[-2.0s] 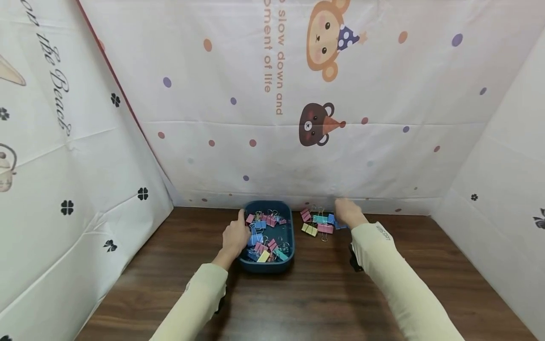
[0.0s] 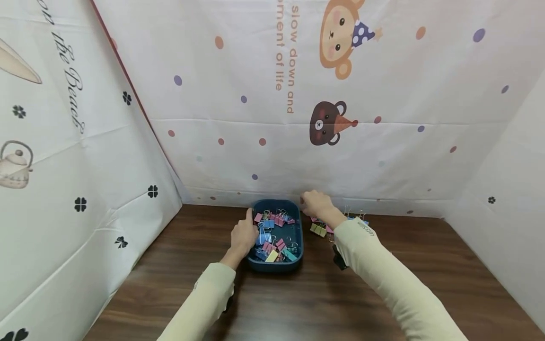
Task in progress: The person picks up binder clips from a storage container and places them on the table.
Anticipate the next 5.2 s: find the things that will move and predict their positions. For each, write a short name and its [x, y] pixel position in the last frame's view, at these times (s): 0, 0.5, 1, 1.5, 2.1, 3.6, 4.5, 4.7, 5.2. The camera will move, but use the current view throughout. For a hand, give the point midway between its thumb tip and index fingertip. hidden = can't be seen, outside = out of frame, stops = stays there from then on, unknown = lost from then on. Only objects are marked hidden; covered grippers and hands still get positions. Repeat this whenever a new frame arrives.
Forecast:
pink binder clip: [278, 221] [278, 221] [279, 223] [280, 226] [277, 215] [369, 236] [363, 232] stops
right hand: [304, 208] [278, 207] [277, 225] [279, 227] [276, 212] [366, 233] [362, 217] [353, 208] [295, 218]

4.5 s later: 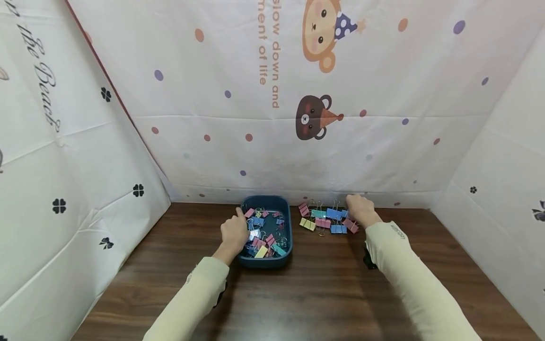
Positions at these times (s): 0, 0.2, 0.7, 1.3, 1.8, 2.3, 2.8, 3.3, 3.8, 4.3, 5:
pink binder clip: [270, 240] [270, 240] [270, 240] hidden hidden [279, 217] [311, 215] [307, 240] [309, 235] stops
right hand: [351, 211] [341, 202] [284, 213] [271, 237] [270, 231] [277, 214] [312, 216] [305, 238] [306, 235] [306, 218] [263, 212]

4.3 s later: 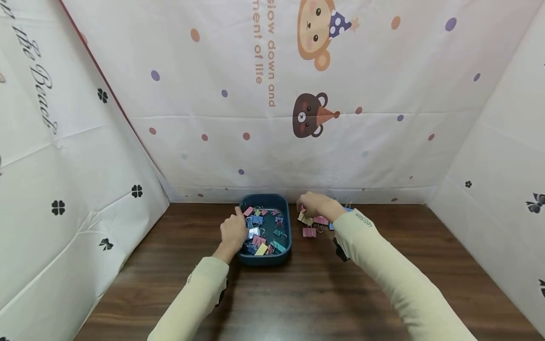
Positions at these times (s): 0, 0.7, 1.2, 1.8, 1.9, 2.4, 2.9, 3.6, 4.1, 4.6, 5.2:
blue binder clip: [257, 220] [257, 220] [260, 219] [263, 218] [264, 217] [267, 213] [291, 204] [330, 229] [324, 233] stops
right hand: [304, 216] [262, 211] [258, 222] [261, 219] [263, 218] [271, 208] [294, 199] [332, 221] [326, 226] [324, 217] [278, 228]

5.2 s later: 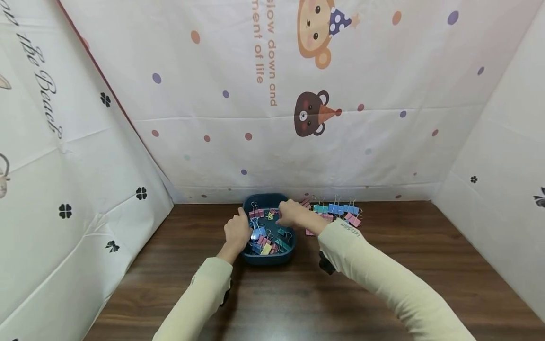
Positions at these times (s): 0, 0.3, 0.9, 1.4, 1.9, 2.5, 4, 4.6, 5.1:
teal binder clip: [283, 244] [283, 243] [283, 239] [283, 236] [327, 223] [347, 240] hidden [341, 235] [341, 235]
right hand: [281, 227] [274, 238] [277, 246] [278, 232] [329, 216] [348, 233] [288, 209] [251, 212] [255, 213]

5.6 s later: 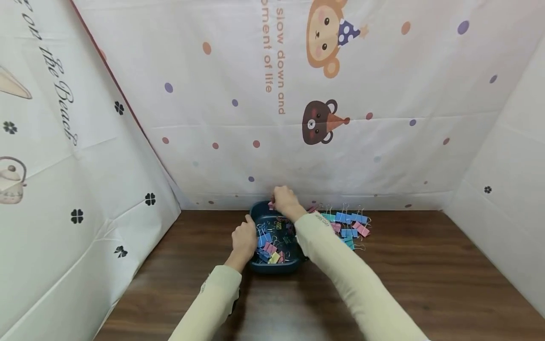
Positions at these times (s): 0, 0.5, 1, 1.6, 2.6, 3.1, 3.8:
pink binder clip: [272, 205] [336, 195] [377, 214] [372, 224] stops
right hand: [274, 203] [337, 197] [383, 216] [382, 226] [297, 206] [271, 244] unknown

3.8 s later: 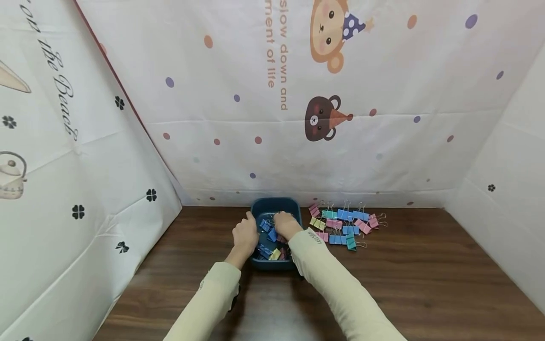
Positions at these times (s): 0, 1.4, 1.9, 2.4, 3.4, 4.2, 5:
pink binder clip: hidden [357, 218] [382, 234] [374, 236] stops
blue binder clip: [272, 234] [272, 234] [272, 234] [272, 234] [272, 234] [272, 233] [291, 229]

